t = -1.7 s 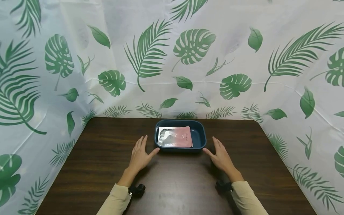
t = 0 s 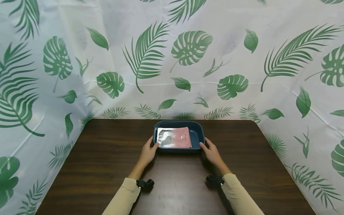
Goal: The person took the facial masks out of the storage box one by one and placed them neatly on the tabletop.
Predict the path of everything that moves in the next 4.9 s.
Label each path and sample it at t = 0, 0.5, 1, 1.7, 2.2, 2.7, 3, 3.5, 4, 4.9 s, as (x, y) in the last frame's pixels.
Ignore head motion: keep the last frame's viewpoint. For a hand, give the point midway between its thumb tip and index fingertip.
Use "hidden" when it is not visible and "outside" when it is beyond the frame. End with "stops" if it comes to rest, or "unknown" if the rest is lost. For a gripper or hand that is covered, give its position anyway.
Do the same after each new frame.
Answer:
blue plastic storage box: (179, 136) (177, 137) (171, 138) (158, 140) (147, 142) stops
pink and silver facial mask packet: (174, 137) (172, 138) (166, 140) (153, 143) (143, 144) stops
left hand: (162, 139) (160, 139) (154, 141) (139, 143) (128, 145) stops
right hand: (207, 139) (205, 140) (200, 141) (186, 143) (176, 146) (177, 146) (177, 146) (181, 143) (181, 135) (165, 137)

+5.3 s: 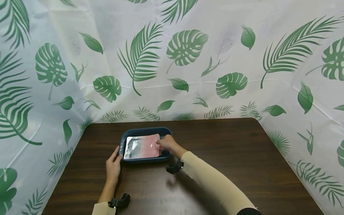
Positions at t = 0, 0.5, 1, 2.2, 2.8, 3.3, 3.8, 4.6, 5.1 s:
pink and silver facial mask packet: (142, 147) (142, 146) (141, 146) (144, 142) (154, 136) (167, 128) (182, 126) (188, 127) (191, 129)
right hand: (163, 143) (162, 144) (161, 145) (164, 138) (174, 132) (189, 125) (203, 124) (208, 127) (210, 128)

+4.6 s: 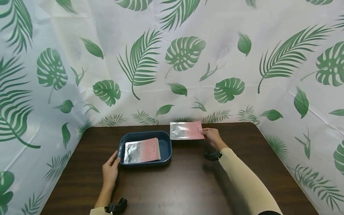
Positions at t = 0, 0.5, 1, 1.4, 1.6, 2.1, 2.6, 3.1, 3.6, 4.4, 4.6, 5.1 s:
right hand: (206, 130) (208, 132) (208, 134) (209, 135) (210, 135) (204, 130) (194, 128) (183, 128) (174, 130) (163, 139) (162, 141) (163, 145)

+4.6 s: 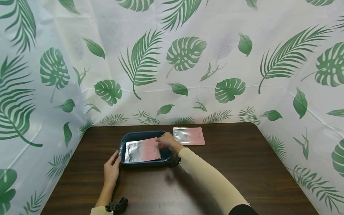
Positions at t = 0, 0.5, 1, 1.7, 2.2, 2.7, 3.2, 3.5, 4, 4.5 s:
pink and silver facial mask packet: (142, 150) (142, 150) (141, 150) (141, 150) (142, 149) (145, 148) (151, 144) (155, 141) (164, 136) (175, 132)
right hand: (163, 141) (164, 145) (161, 145) (160, 147) (161, 144) (162, 141) (167, 137) (171, 134) (182, 129) (193, 126)

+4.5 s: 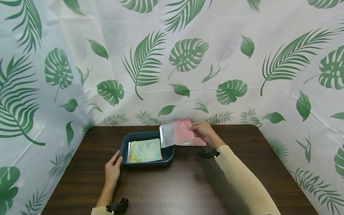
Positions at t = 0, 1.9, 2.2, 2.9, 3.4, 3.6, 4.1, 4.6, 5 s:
pink and silver facial mask packet: (177, 133) (218, 136) (219, 137) stops
right hand: (195, 127) (234, 131) (236, 134) (242, 137) (242, 136) (241, 135) (233, 131) (224, 127) (217, 125)

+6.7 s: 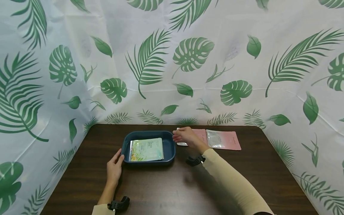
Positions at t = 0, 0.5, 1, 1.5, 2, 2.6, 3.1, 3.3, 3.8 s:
right hand: (179, 132) (170, 138) (165, 146) (164, 149) (161, 147) (160, 146) (160, 145) (159, 144) (165, 138)

